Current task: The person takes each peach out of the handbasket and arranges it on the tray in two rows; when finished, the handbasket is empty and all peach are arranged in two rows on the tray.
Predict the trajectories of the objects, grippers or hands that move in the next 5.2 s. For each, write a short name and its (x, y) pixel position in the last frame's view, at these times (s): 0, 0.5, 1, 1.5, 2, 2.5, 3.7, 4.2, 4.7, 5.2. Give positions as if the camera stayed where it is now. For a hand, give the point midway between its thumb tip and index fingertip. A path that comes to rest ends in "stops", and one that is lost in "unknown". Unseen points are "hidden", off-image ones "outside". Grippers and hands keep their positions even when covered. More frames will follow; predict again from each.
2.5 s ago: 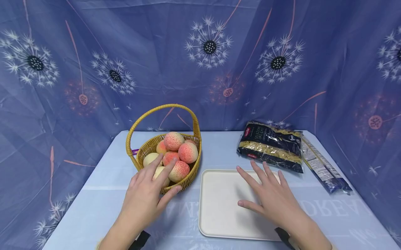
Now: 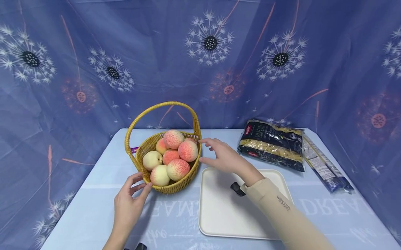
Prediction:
pink and yellow peach: (188, 151) (188, 151) (187, 151) (188, 151) (189, 149) (191, 147) (217, 168) (218, 174) stops
right hand: (199, 150) (187, 148) (185, 150) (185, 151) (186, 150) (188, 147) (214, 171) (214, 177) stops

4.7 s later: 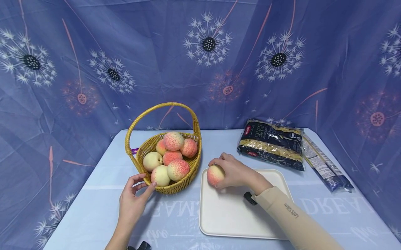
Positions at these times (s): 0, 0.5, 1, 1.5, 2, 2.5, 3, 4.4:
right hand: (214, 179) (213, 177) (213, 177) (212, 173) (212, 177) (211, 180) (211, 173) (174, 134)

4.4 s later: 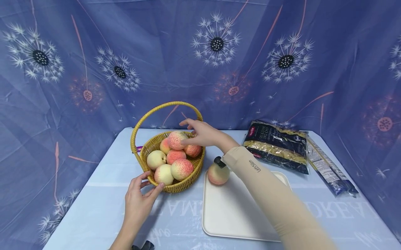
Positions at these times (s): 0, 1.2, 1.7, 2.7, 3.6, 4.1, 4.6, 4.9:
pink and yellow peach: (177, 140) (178, 140) (179, 139) (192, 141) (218, 147) (234, 155) (244, 164) (244, 167)
right hand: (179, 133) (172, 138) (173, 138) (188, 140) (215, 147) (231, 155) (241, 163) (242, 166)

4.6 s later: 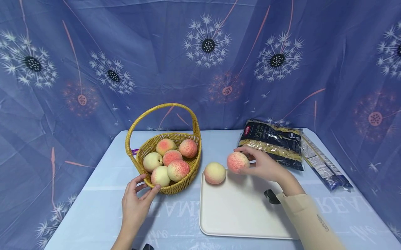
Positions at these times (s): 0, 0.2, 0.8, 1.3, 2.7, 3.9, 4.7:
pink and yellow peach: (238, 162) (239, 165) (237, 172) (236, 173) stops
right hand: (236, 162) (237, 165) (236, 172) (235, 174) (235, 174) (228, 156) (185, 159)

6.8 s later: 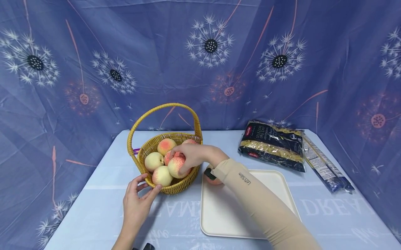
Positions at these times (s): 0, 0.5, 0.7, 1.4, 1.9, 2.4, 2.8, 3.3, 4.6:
pink and yellow peach: (179, 167) (184, 161) (190, 157) (226, 153) (254, 157) (266, 170) (263, 173) (260, 174) (260, 173)
right hand: (175, 168) (180, 162) (187, 158) (222, 152) (253, 157) (265, 168) (262, 172) (259, 171) (259, 170)

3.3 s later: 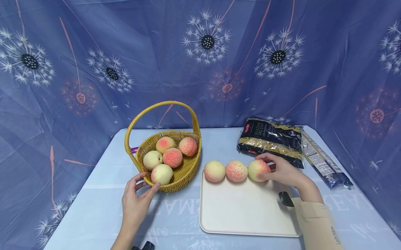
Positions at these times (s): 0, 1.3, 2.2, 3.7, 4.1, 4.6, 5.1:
right hand: (257, 169) (258, 168) (258, 168) (185, 144) (181, 146) stops

